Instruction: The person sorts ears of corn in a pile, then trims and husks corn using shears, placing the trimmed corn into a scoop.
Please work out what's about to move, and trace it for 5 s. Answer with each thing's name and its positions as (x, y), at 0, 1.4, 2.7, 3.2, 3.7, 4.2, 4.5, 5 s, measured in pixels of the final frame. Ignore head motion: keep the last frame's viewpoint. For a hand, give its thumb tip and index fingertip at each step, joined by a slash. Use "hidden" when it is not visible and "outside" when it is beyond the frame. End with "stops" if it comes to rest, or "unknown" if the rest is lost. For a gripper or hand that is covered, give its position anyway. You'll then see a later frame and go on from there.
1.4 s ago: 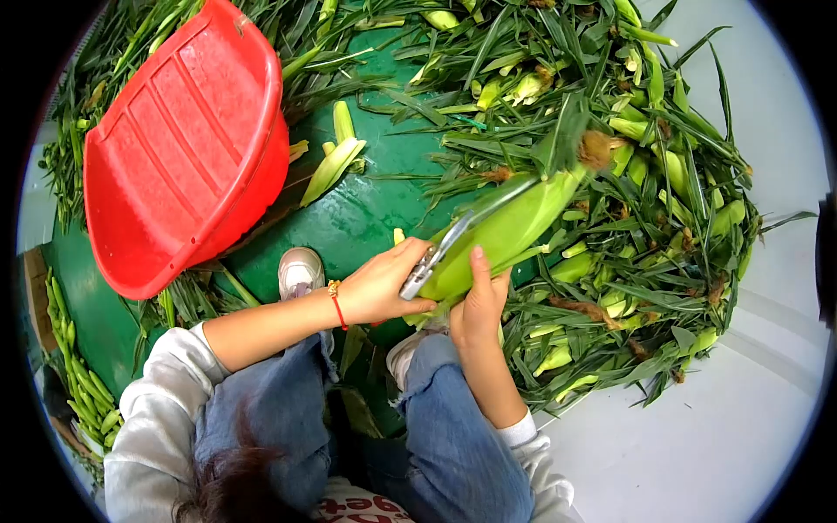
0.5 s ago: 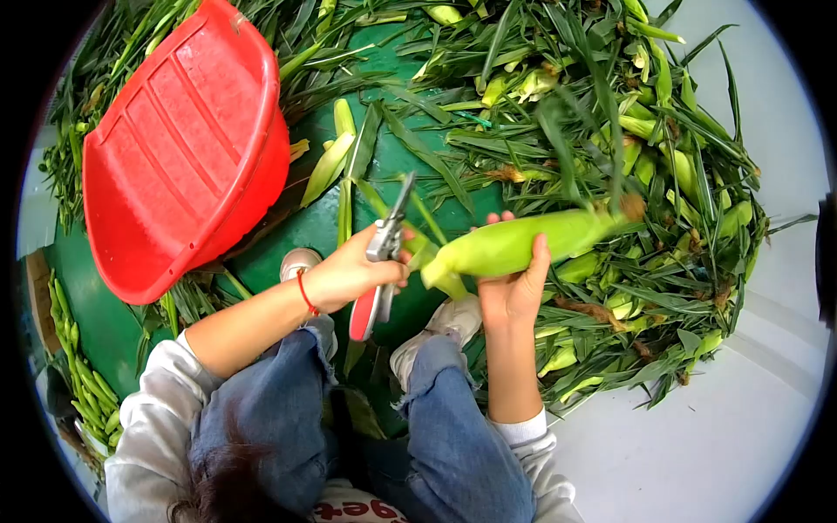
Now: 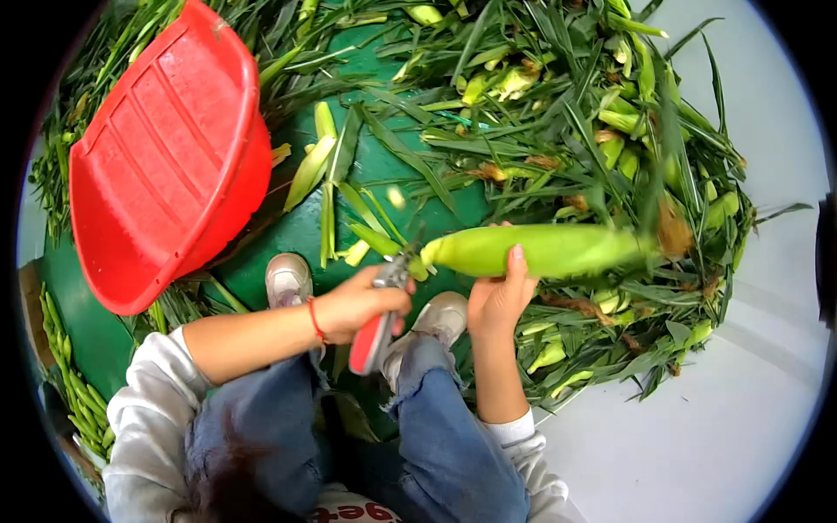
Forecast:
red-handled pruning shears: (390, 290) (365, 222) (117, 205) (190, 275) (129, 315) (108, 337) (117, 334) (50, 308)
red plastic scoop: (170, 157) (170, 157) (170, 157) (170, 157) (155, 185) (158, 179) (154, 183) (130, 195)
slim ear of corn in green husk: (536, 251) (420, 258) (153, 182) (151, 262) (132, 263) (138, 273) (121, 283) (87, 241)
left hand: (407, 307)/(411, 292) (388, 228)/(390, 201) (129, 255)/(114, 206) (174, 290)/(171, 261) (123, 310)/(118, 289) (105, 316)/(103, 317) (116, 316)/(111, 314) (55, 299)/(49, 297)
right hand: (510, 252)/(527, 231) (421, 291)/(451, 251) (251, 230)/(263, 185) (491, 370)/(493, 363) (615, 332)/(619, 329) (340, 250)/(346, 218) (184, 153)/(220, 141) (133, 332)/(145, 331)

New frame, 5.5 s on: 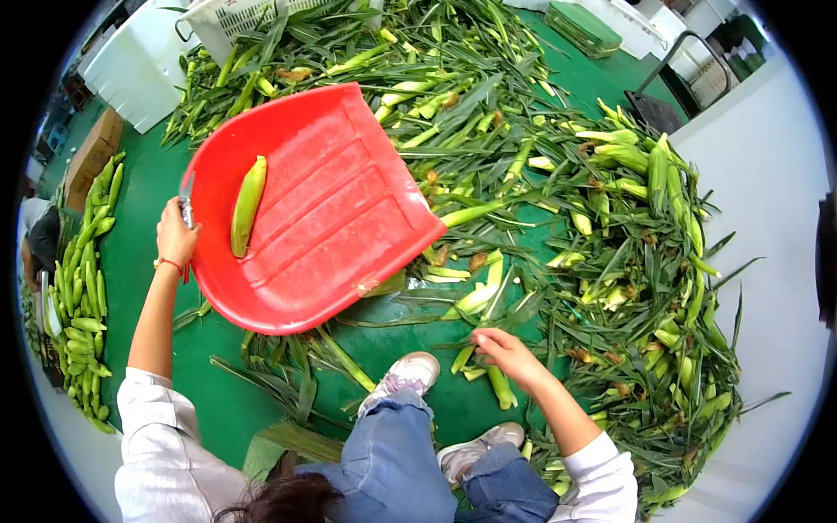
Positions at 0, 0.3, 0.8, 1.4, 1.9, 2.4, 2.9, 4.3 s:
red-handled pruning shears: (186, 212) (202, 289) (177, 289) (162, 212) (173, 283) (174, 365) (230, 301) (169, 283)
red plastic scoop: (307, 212) (308, 210) (257, 195) (278, 186) (295, 236) (266, 283) (342, 221) (279, 233)
slim ear of corn in green husk: (247, 205) (248, 206) (237, 207) (246, 168) (253, 201) (216, 276) (280, 210) (236, 237)
left hand: (197, 225)/(179, 199) (217, 274)/(205, 268) (185, 269)/(190, 261) (176, 208)/(180, 196) (187, 284)/(187, 257) (182, 353)/(179, 331) (243, 285)/(238, 270) (189, 281)/(186, 273)
right hand: (478, 339)/(473, 336) (485, 328)/(486, 316) (450, 124)/(474, 116) (331, 226)/(339, 226) (442, 274)/(444, 269) (372, 313)/(381, 296) (482, 255)/(494, 247) (564, 508)/(561, 511)

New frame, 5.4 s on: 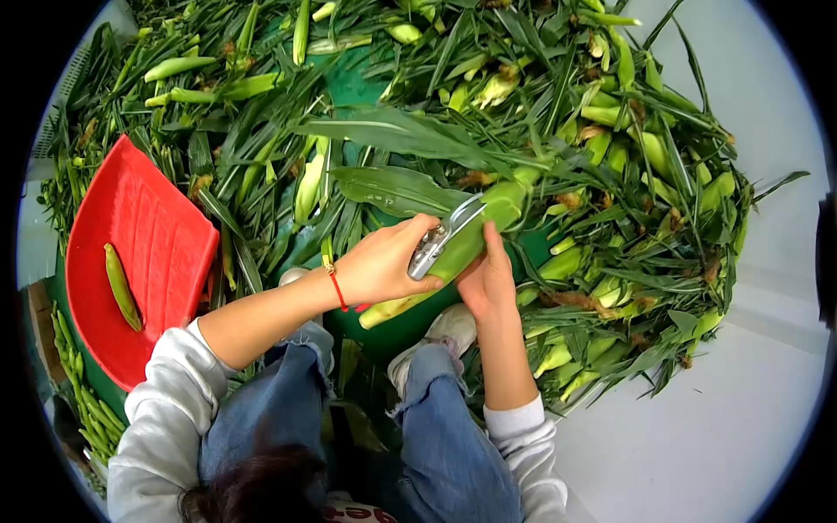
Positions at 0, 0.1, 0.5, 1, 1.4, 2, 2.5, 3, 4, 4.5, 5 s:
red-handled pruning shears: (432, 246) (424, 250) (401, 310) (360, 238) (345, 271) (358, 251) (370, 300) (389, 297) (328, 225) (398, 324) (379, 266)
leafy ear of corn in green husk: (460, 246) (481, 247) (494, 262) (498, 263) (518, 273) (403, 247) (521, 252) (504, 265) (509, 290) (493, 258) (441, 255)
left hand: (437, 286)/(436, 225) (428, 284)/(424, 225) (417, 308)/(430, 286) (386, 259)/(367, 221) (356, 239)/(360, 239) (394, 246)/(405, 217) (387, 301)/(400, 281) (404, 315)/(401, 282) (341, 212)/(363, 197) (401, 353)/(418, 294) (382, 281)/(395, 243)
right hand: (489, 223)/(472, 216) (500, 229)/(491, 222) (549, 260)/(533, 241) (550, 256)/(522, 239) (572, 267)/(541, 243) (468, 249)/(469, 216) (545, 242)/(548, 233) (527, 254)/(532, 240) (550, 257)/(507, 237) (494, 246)/(503, 231) (447, 289)/(469, 245)

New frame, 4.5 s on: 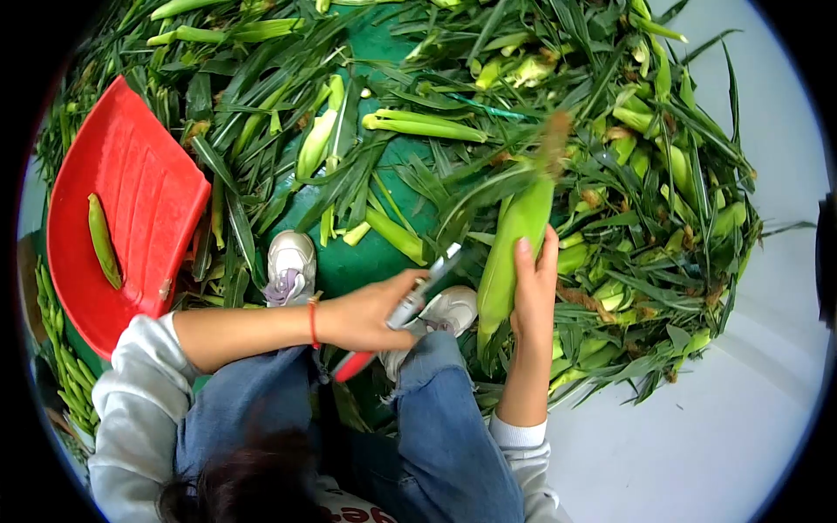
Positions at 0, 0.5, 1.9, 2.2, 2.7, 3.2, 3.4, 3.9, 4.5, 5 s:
red-handled pruning shears: (405, 307) (393, 241) (394, 200) (401, 196) (419, 174) (408, 161) (396, 156) (384, 159) (357, 223) (347, 272)
leafy ear of corn in green husk: (517, 248) (463, 237) (441, 249) (454, 223) (470, 204) (473, 207) (468, 200) (451, 217) (463, 242) (448, 291)
left hand: (407, 340)/(430, 276) (395, 259)/(413, 217) (413, 219)/(433, 187) (422, 207)/(438, 177) (446, 197)/(454, 153) (424, 196)/(446, 140) (402, 187)/(436, 137) (384, 199)/(420, 145) (389, 258)/(375, 200) (354, 326)/(372, 247)
right hand: (522, 237)/(529, 220) (464, 275)/(495, 231) (442, 270)/(472, 232) (465, 244)/(492, 230) (476, 207)/(486, 223) (533, 192)/(500, 201) (559, 190)/(535, 206) (434, 243)/(466, 240) (489, 227)/(476, 200) (554, 258)/(478, 196)

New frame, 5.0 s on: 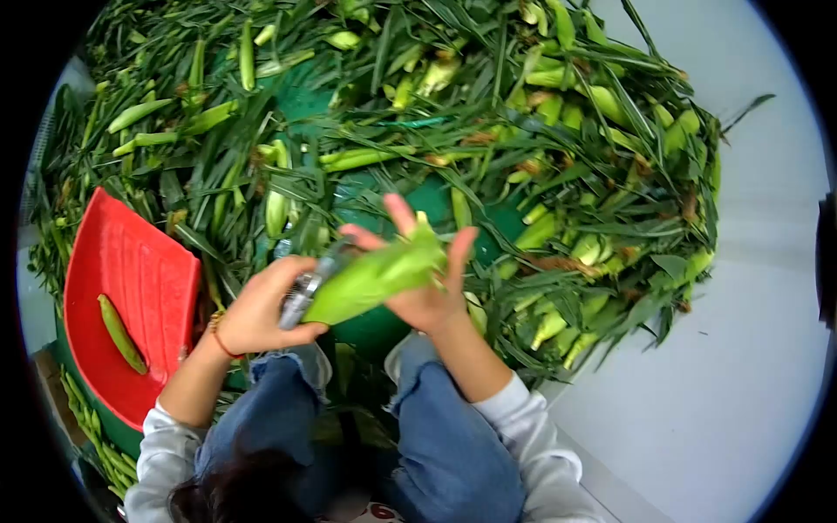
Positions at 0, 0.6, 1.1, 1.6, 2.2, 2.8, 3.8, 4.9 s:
red-handled pruning shears: (303, 290) (132, 319) (93, 320) (410, 248) (329, 236) (366, 314) (360, 278) (334, 213)
leafy ear of corn in green husk: (373, 278) (149, 287) (160, 346) stops
long ear of corn with brown silk: hidden (612, 273) (604, 282) (454, 284) (483, 219) (486, 232) (413, 244) (395, 247)
left hand: (322, 333)/(316, 265) (156, 328)/(136, 300) (111, 325)/(96, 316) (377, 282)/(394, 229) (355, 229)/(354, 206) (392, 304)/(398, 275) (360, 298)/(364, 238) (352, 219)/(356, 198)
right hand: (471, 226)/(388, 199) (506, 274)/(510, 266) (617, 272)/(609, 270) (503, 320)/(511, 279) (510, 210)/(509, 203) (524, 225)/(530, 218) (428, 274)/(446, 231) (388, 281)/(409, 231)

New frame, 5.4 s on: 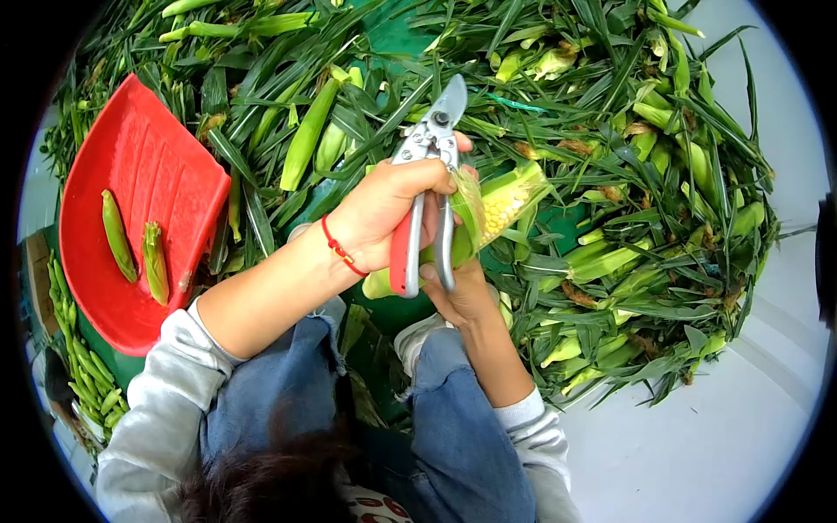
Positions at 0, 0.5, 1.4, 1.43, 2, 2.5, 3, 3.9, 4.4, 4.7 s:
red-handled pruning shears: (428, 170) (380, 238) (104, 214) (105, 202) (336, 186) (353, 198) (441, 191) (447, 290) (405, 213) (409, 249)
long ear of corn with brown silk: (471, 225) (435, 183) (147, 295) stops
plump ear of corn with brown silk: hidden hidden hidden hidden (619, 271) (597, 230) (473, 241) (575, 245) (561, 254) (541, 257)
left hand: (453, 183)/(470, 146) (361, 253)/(384, 210) (112, 227)/(102, 202) (113, 217)/(103, 190) (357, 181)/(370, 160) (380, 191)/(387, 178) (444, 242)/(450, 171) (467, 294)/(480, 266) (441, 233)/(425, 199) (429, 250)/(447, 217)
right hand: (421, 270)/(429, 217) (455, 239)/(495, 198) (636, 277)/(659, 286) (631, 277)/(659, 283) (610, 281)/(636, 283) (610, 222)/(609, 237) (516, 264)/(503, 211) (597, 246)/(610, 237) (582, 251)/(572, 235) (584, 253)/(551, 221)

